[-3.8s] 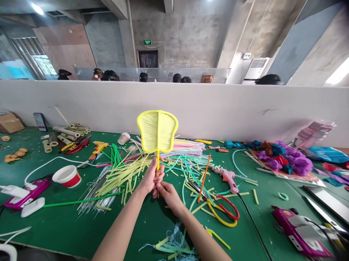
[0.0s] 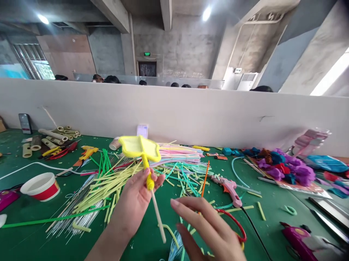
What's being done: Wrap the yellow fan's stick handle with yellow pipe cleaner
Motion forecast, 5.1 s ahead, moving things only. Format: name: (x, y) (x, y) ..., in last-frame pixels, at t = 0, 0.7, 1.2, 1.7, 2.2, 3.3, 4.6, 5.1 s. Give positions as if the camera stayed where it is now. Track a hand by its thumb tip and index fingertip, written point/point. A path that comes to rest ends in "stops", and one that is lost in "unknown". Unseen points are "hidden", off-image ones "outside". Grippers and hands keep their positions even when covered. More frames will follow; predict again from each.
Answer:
yellow fan with stick handle: (143, 154) (132, 169) (125, 166) (114, 167) (114, 170) (133, 180) (136, 182) (136, 182)
left hand: (149, 172)/(150, 173) (118, 143)/(127, 142) (121, 140)/(122, 141) (108, 138)/(113, 139) (110, 138)/(114, 139) (136, 155)/(135, 152) unknown
right hand: (173, 234)/(167, 205) (138, 129)/(140, 138) (142, 139)/(143, 139) (141, 152)/(141, 149) (141, 156)/(141, 153) (139, 152)/(140, 150) (151, 149)/(151, 147) (144, 144)/(140, 146)

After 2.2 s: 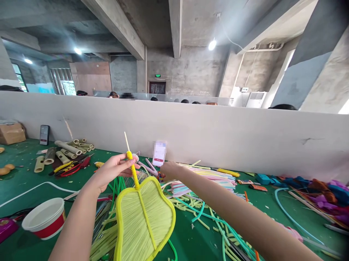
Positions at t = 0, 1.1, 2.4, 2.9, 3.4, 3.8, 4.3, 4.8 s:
yellow fan with stick handle: (142, 206) (156, 216) (159, 219) (159, 219) (156, 213) (228, 236) (265, 256) outside
long yellow pipe cleaner: hidden hidden hidden (209, 173) (290, 184) outside outside outside
left hand: (137, 159)/(137, 159) (158, 179)/(155, 174) unknown
right hand: (162, 180)/(161, 175) (161, 174)/(161, 172) (174, 171)/(173, 168) (187, 173)/(176, 173) (226, 178)/(212, 179) (334, 186)/(300, 180) (344, 199)/(319, 197) (343, 202)/(320, 197)

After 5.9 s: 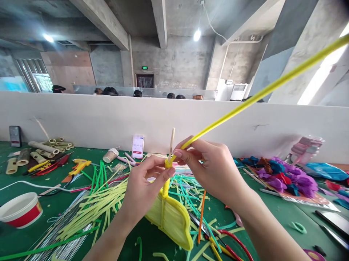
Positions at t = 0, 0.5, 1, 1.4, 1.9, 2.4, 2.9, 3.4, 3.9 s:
yellow fan with stick handle: (165, 207) (164, 207) (163, 207) (163, 208) (163, 209) (162, 218) (160, 211) (159, 201) (159, 207)
long yellow pipe cleaner: (256, 98) (260, 102) (265, 92) (261, 116) (255, 73) (233, 72) (263, 100) (270, 150) (262, 211)
right hand: (176, 150)/(175, 157) (174, 152)/(172, 157) (169, 155)/(167, 159) (167, 155)/(165, 161) (169, 154)/(169, 157) (170, 156)/(170, 160) (171, 160)/(171, 162) (174, 166)/(167, 164) (177, 167)/(172, 165)

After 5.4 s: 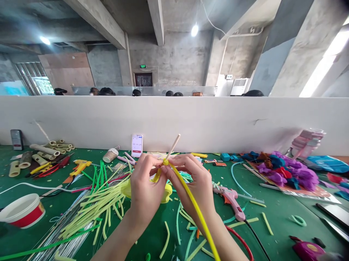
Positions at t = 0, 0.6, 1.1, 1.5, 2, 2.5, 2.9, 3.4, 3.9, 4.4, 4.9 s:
yellow fan with stick handle: (155, 183) (156, 206) (158, 195) (163, 202) (158, 197) (158, 210) (158, 207) (160, 201) (172, 196) (158, 209) (160, 205)
long yellow pipe cleaner: (196, 208) (216, 207) (219, 211) (235, 210) (214, 211) (210, 213) (225, 213) (210, 213) (226, 210) (261, 208) (234, 214)
left hand: (165, 166)/(164, 166) (168, 177)/(172, 171) (170, 175)/(169, 169) (172, 183)/(179, 184) (172, 173)/(176, 171) (179, 177)/(177, 169) (172, 177)/(179, 182) (172, 172)/(170, 175) (177, 179)/(182, 172) (177, 185)/(185, 182) (174, 171)/(174, 168)
right hand: (167, 168)/(169, 166) (168, 170)/(163, 165) (166, 176)/(160, 166) (171, 174)/(161, 168) (165, 173)/(158, 160) (170, 167)/(162, 160) (168, 171)/(159, 164) (174, 167)/(161, 157) (174, 170)/(167, 159) (187, 169)/(176, 165) (185, 167)/(175, 156)

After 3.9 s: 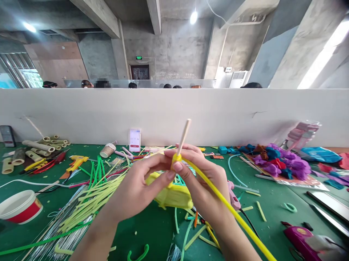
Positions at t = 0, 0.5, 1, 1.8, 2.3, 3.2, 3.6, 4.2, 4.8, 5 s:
yellow fan with stick handle: (170, 190) (155, 204) (158, 199) (168, 206) (161, 175) (169, 208) (170, 219) (164, 201) (164, 202) (158, 197)
long yellow pipe cleaner: (226, 203) (266, 200) (235, 207) (256, 208) (251, 210) (228, 211) (266, 208) (230, 209) (249, 210) (238, 210)
left hand: (175, 172)/(181, 165) (176, 178)/(183, 175) (172, 164)/(172, 162) (174, 178)/(187, 170) (175, 167)/(177, 170) (170, 171)/(174, 177) (181, 189)/(194, 179) (172, 168)/(177, 169) (178, 173)/(184, 176) (171, 166)/(173, 172)
right hand: (172, 163)/(164, 152) (186, 162)/(174, 158) (184, 160)/(173, 149) (172, 171)/(163, 163) (184, 162)/(173, 157) (171, 168)/(169, 160) (175, 170)/(167, 168) (179, 163)/(170, 153) (179, 164)/(167, 155) (179, 164)/(166, 160)

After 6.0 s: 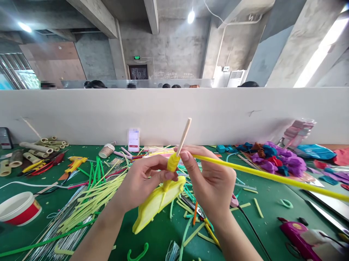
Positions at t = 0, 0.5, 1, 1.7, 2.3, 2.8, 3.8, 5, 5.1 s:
yellow fan with stick handle: (162, 196) (156, 181) (171, 199) (165, 189) (165, 213) (159, 196) (172, 206) (157, 193) (160, 185)
long yellow pipe cleaner: (259, 173) (203, 205) (232, 206) (222, 205) (234, 182) (238, 190) (222, 183) (213, 179) (211, 180)
left hand: (175, 171)/(178, 171) (164, 163)/(165, 173) (175, 173)/(180, 178) (171, 165)/(174, 164) (165, 181)/(183, 180) (168, 170)/(174, 176) (174, 174)/(184, 163) (176, 174)/(176, 175) (175, 170)/(176, 170)
right hand: (182, 155)/(174, 154) (172, 161)/(169, 153) (174, 164)/(164, 159) (175, 163)/(174, 154) (170, 172)/(161, 162) (185, 162)/(172, 152) (171, 167)/(156, 158) (174, 162)/(160, 154) (174, 163)/(161, 153)

